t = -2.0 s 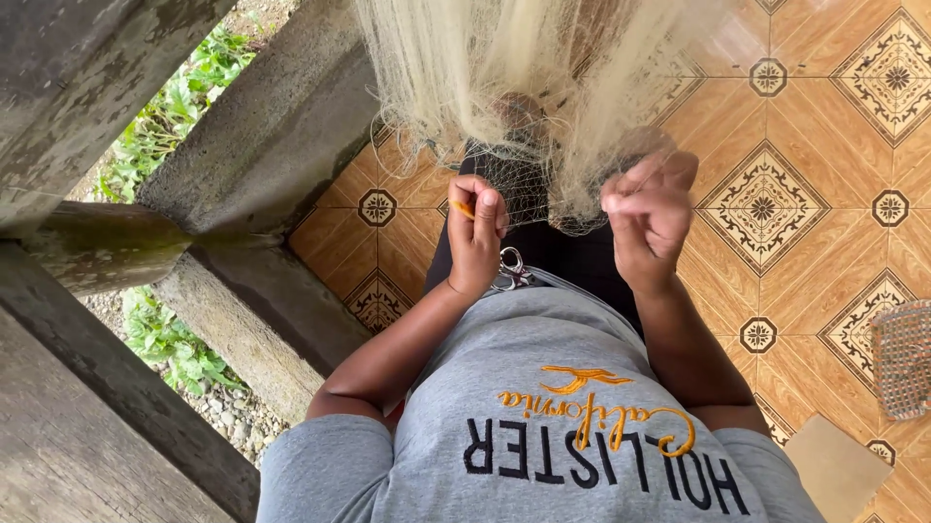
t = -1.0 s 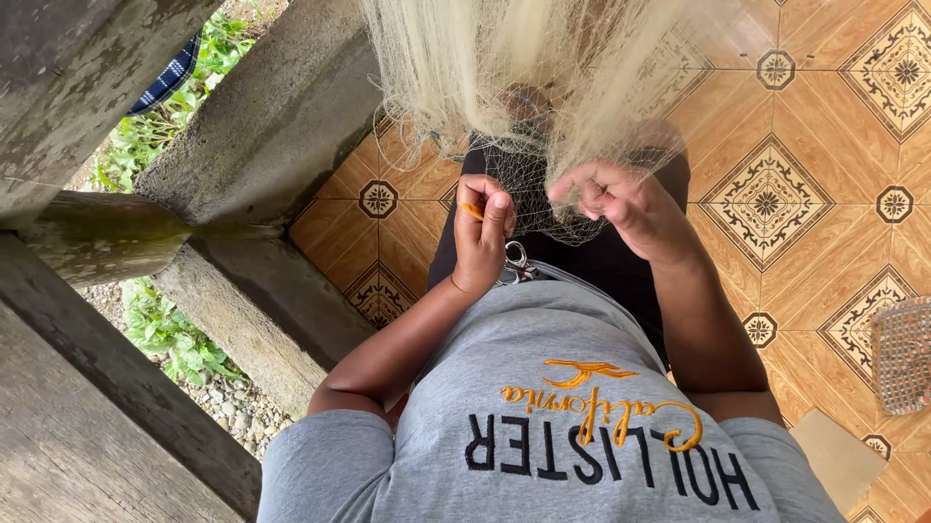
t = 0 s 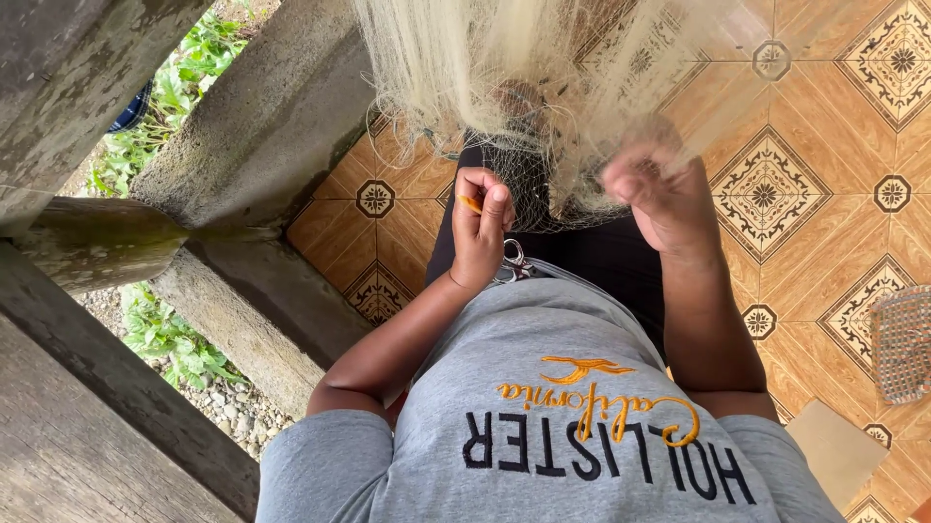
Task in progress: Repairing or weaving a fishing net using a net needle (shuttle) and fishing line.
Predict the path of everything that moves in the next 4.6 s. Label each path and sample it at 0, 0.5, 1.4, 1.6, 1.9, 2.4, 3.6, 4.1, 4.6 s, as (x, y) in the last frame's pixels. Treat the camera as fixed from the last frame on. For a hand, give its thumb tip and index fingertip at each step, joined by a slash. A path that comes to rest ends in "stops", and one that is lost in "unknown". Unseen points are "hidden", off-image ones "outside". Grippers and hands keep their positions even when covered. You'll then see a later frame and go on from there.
orange net needle: (477, 208) (500, 189) (511, 203) (508, 203) (498, 201) (495, 189) (495, 178) stops
cream fishing net: (538, 87) (556, 72) (563, 81) (561, 81) (560, 83) (560, 87) (566, 77) (566, 77) (554, 61)
left hand: (496, 186)/(495, 191) (522, 168)/(520, 173) (535, 181)/(532, 187) (532, 181)/(529, 187) (519, 176)/(519, 185) (519, 165)/(513, 170) (514, 148)/(510, 156) (507, 146)/(505, 152) (505, 143)/(505, 149)
right hand: (615, 183)/(617, 176) (699, 163)/(686, 148) (644, 159)/(646, 168) (640, 163)/(645, 176) (636, 172)/(646, 185) (652, 180)/(657, 157) (661, 164)/(667, 122) (703, 142)/(709, 144) (679, 159)/(752, 97)

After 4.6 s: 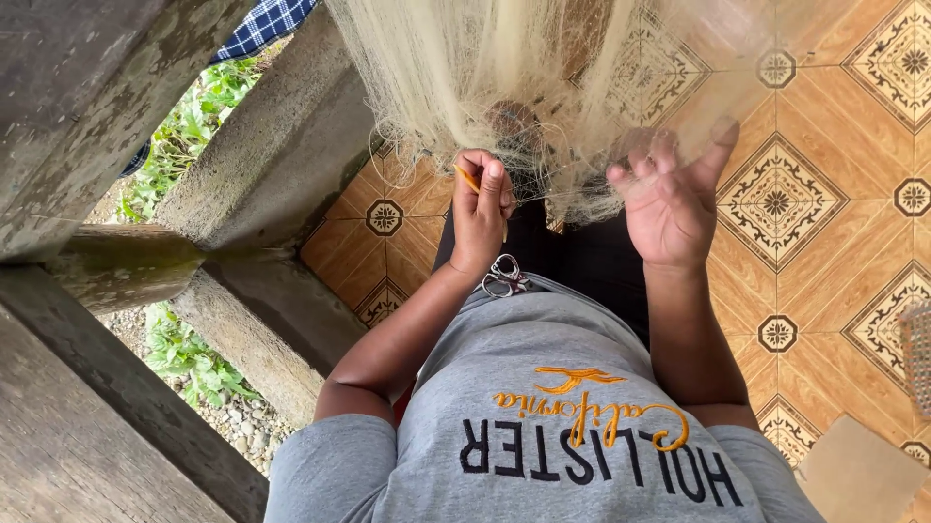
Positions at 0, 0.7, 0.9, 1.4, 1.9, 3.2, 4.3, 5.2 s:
orange net needle: (479, 190) (478, 190) (480, 194) (486, 196) (468, 217) (549, 204) (603, 209) (675, 319)
cream fishing net: (535, 84) (543, 82) (547, 81) (547, 84) (551, 91) (558, 86) (556, 75) (561, 92)
left hand: (491, 162)/(492, 168) (492, 162)/(494, 170) (492, 165)/(493, 171) (497, 167)/(498, 173) (462, 195)/(451, 151) (542, 206)/(560, 172) (599, 220)/(605, 188) (693, 344)/(692, 348)
right hand: (661, 174)/(729, 114) (634, 177)/(617, 170) (630, 175)/(617, 155) (619, 175)/(607, 168) (635, 170)/(624, 169) (627, 195)/(617, 186) (622, 220)/(616, 210) (615, 211)/(602, 205)

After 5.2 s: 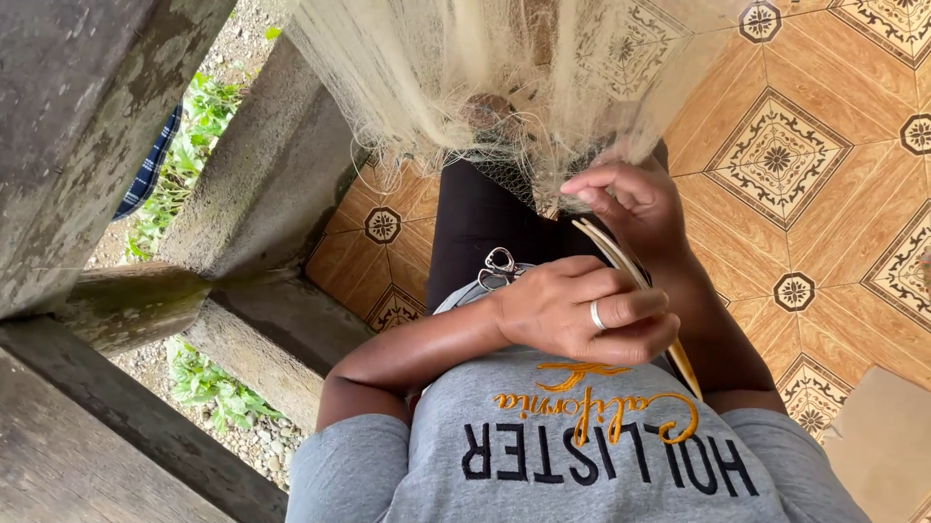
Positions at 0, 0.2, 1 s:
orange net needle: (646, 298) (641, 303) (646, 323)
left hand: (665, 321)/(667, 325) (653, 316)/(663, 324) (637, 309)/(651, 315)
right hand: (582, 195)/(568, 190) (616, 187)/(578, 184) (596, 182)/(581, 180)

